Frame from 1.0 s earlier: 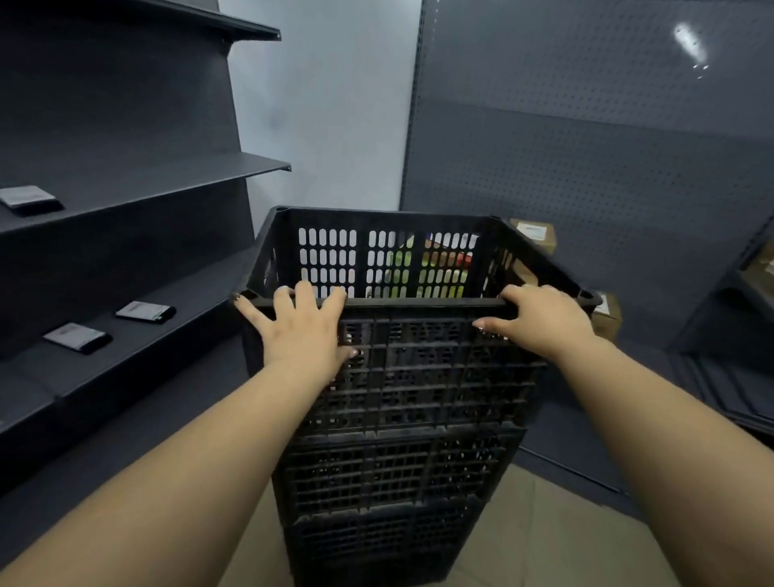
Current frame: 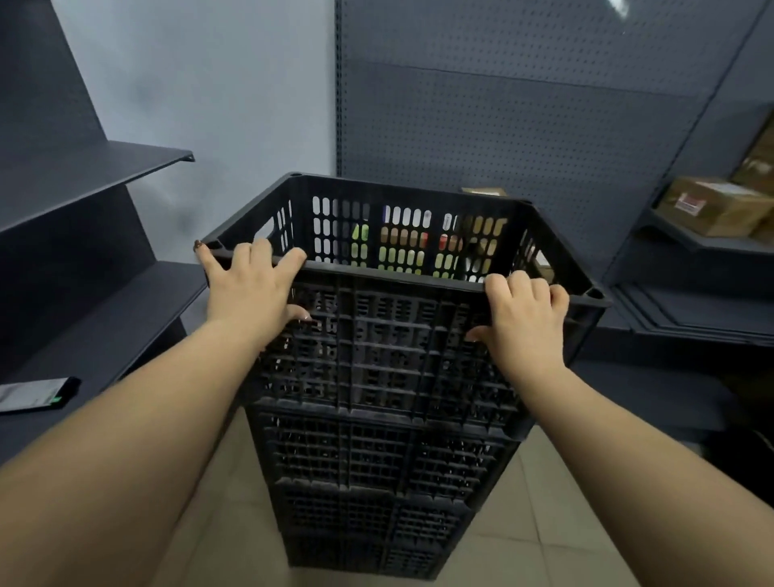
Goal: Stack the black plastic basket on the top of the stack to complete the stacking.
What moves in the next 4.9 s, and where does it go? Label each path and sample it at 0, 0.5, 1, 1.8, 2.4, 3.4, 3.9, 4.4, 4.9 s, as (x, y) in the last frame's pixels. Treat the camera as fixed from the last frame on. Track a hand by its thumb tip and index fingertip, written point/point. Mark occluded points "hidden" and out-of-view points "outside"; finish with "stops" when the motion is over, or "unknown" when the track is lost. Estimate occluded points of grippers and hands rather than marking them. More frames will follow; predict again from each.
stack of black plastic baskets: (385, 381) (391, 362) (405, 345) (396, 312) (399, 296) (399, 307) stops
left hand: (313, 315)/(293, 255) (331, 297)/(314, 243) (369, 282)/(354, 231) (355, 249)/(341, 204) (355, 229)/(345, 189) (339, 241)/(337, 192) (269, 326)/(264, 285) (287, 321)/(285, 291) (313, 316)/(318, 298)
right hand: (475, 341)/(496, 295) (476, 309)/(496, 266) (493, 282)/(511, 240) (474, 255)/(483, 221) (462, 241)/(476, 206) (432, 267)/(445, 221) (384, 339)/(411, 304) (373, 340)/(393, 317) (374, 324)/(379, 309)

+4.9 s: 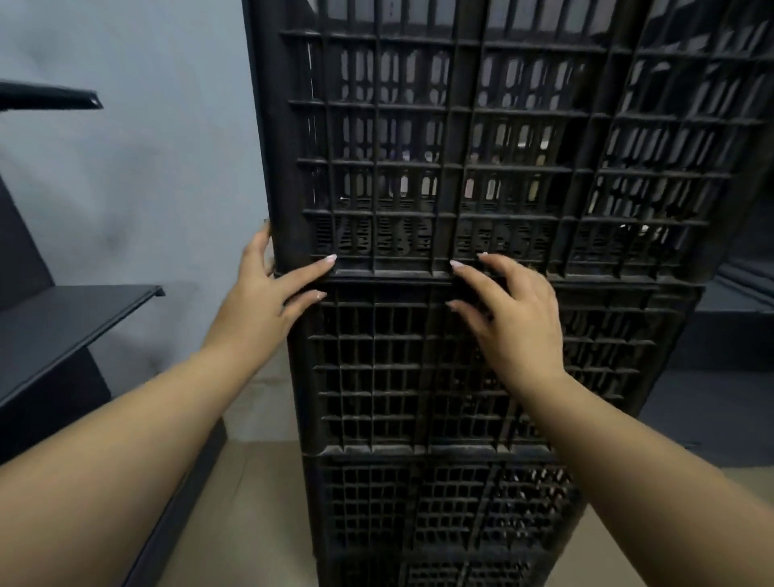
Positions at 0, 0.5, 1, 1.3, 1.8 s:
left hand: (320, 294)/(327, 256) (324, 287)/(312, 243) (370, 455)/(361, 437) (372, 479)/(380, 455) (367, 452)/(370, 443)
right hand: (456, 297)/(461, 263) (463, 279)/(460, 264) (463, 476)/(475, 449) (459, 477)/(466, 450) (475, 451)/(474, 442)

